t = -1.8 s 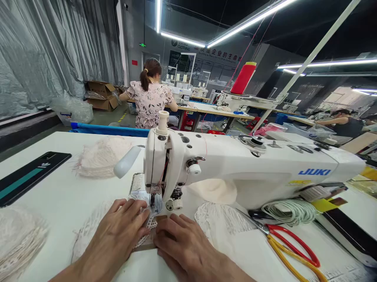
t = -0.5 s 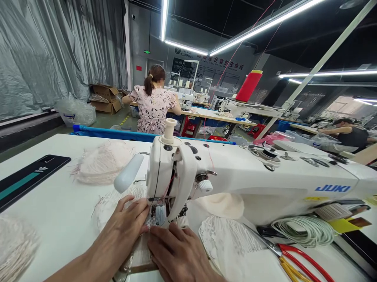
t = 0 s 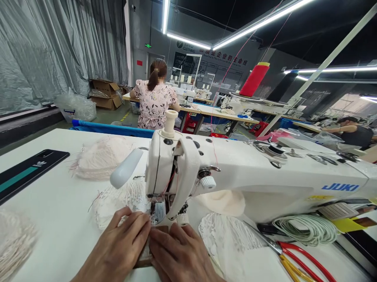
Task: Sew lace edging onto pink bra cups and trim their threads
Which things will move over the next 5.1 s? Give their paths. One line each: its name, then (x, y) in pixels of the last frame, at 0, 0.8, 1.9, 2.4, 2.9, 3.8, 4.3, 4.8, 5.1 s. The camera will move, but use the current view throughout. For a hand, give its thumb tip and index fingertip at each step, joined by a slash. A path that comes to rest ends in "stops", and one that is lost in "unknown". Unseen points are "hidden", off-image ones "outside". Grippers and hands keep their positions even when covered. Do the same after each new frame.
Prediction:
pale pink lace and mesh piece: (231, 243) (231, 243) (231, 243) (231, 243) outside hidden hidden hidden hidden
right hand: (155, 246)/(150, 242) (148, 250)/(147, 236) (147, 253)/(152, 241) unknown

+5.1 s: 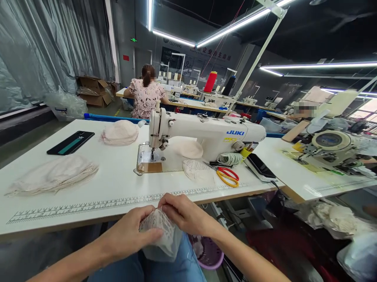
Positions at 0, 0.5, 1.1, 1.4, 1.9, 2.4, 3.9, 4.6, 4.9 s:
pale pink lace cup piece: (157, 235) (155, 243) (151, 242) (155, 203) (147, 175) (152, 171) (153, 160) (152, 156) (149, 150)
pale pink lace and mesh piece: (162, 235) (158, 241) (157, 241) (159, 206) (152, 179) (154, 175) (155, 162) (154, 159) (151, 153)
left hand: (161, 228)/(157, 230) (163, 234)/(161, 237) (158, 234)/(146, 235) (156, 186)/(148, 190) (150, 164)/(148, 164) (150, 166)/(153, 166) (148, 167)/(152, 171) (151, 163)/(155, 166) (153, 161)/(156, 163)
right hand: (165, 208)/(160, 213) (160, 230)/(169, 229) (162, 229)/(166, 230) (164, 186)/(167, 187) (153, 172)/(156, 169) (153, 168)/(155, 164) (160, 164)/(157, 168) (157, 167)/(158, 170) (152, 172)/(156, 160)

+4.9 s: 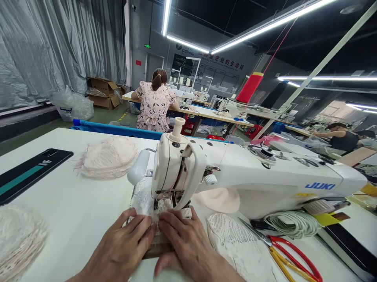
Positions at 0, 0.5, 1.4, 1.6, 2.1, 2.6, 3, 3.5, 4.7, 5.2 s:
pale pink lace cup piece: (147, 200) (145, 194) (143, 190) (145, 190) (121, 229) (103, 264) outside outside (98, 226) (105, 218)
pale pink lace and mesh piece: (150, 201) (147, 194) (145, 189) (146, 189) (125, 228) (107, 264) outside outside (99, 226) (107, 218)
left hand: (151, 234)/(157, 230) (151, 222)/(157, 218) (149, 217)/(156, 208) (145, 202)/(153, 206) (113, 259)/(128, 253) unknown
right hand: (147, 276)/(159, 226) (152, 272)/(157, 220) (158, 250)/(162, 218) (157, 244)/(161, 217) outside/(151, 242) outside outside (159, 278)/(149, 279) (153, 249)/(154, 245) (155, 243)/(155, 232)

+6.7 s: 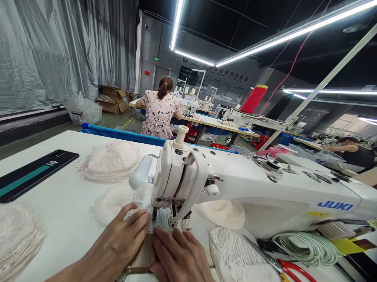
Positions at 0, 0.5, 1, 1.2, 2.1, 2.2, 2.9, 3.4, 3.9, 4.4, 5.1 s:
left hand: (144, 229)/(153, 227) (98, 215)/(106, 217) unknown
right hand: (148, 265)/(153, 239) (139, 276)/(142, 254) unknown

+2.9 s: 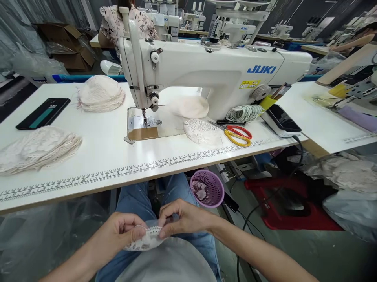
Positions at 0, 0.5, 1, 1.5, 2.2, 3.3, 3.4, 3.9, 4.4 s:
pale pink lace cup piece: (147, 237) (150, 239) (148, 241) (146, 239) (148, 224) (142, 223) (142, 222) (146, 220) (94, 168)
pale pink lace and mesh piece: (149, 237) (152, 239) (150, 241) (148, 239) (150, 224) (143, 223) (143, 222) (147, 219) (112, 164)
left hand: (151, 227)/(148, 240) (149, 240)/(144, 250) (155, 243)/(152, 246) (150, 235)/(147, 242) (142, 226)/(139, 230) (134, 243)/(143, 235) (136, 243)/(144, 236) (137, 214)/(147, 210) (123, 144)/(121, 150)
right hand: (162, 245)/(160, 236) (165, 242)/(165, 235) (162, 250)/(160, 239) (161, 248)/(156, 236) (157, 229)/(159, 222) (153, 216)/(149, 217) (152, 216)/(149, 217) (157, 210)/(149, 212) (133, 160)/(139, 163)

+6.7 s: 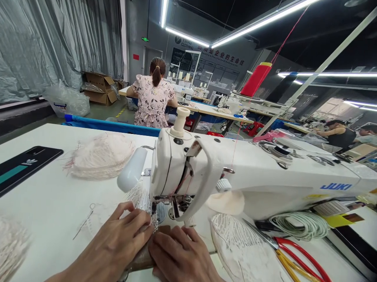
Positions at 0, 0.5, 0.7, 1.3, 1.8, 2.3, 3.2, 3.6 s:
pale pink lace cup piece: (124, 208) (122, 210) (122, 210) (118, 224) (120, 225) (129, 218) (120, 227) (120, 228)
pale pink lace and mesh piece: (139, 199) (139, 201) (138, 201) (130, 218) (132, 221) (138, 214) (131, 222) (132, 223)
left hand: (146, 233)/(150, 233) (147, 231)/(153, 231) (147, 229)/(151, 237) (94, 264)/(108, 269) outside (131, 241)/(133, 256) outside/(120, 272) (103, 262)/(117, 261)
right hand: (152, 257)/(153, 245) (152, 267)/(153, 244) (150, 267)/(152, 246) (151, 264)/(149, 253) (150, 268)/(151, 252) (152, 268)/(153, 252) outside/(144, 258) outside/(146, 263)

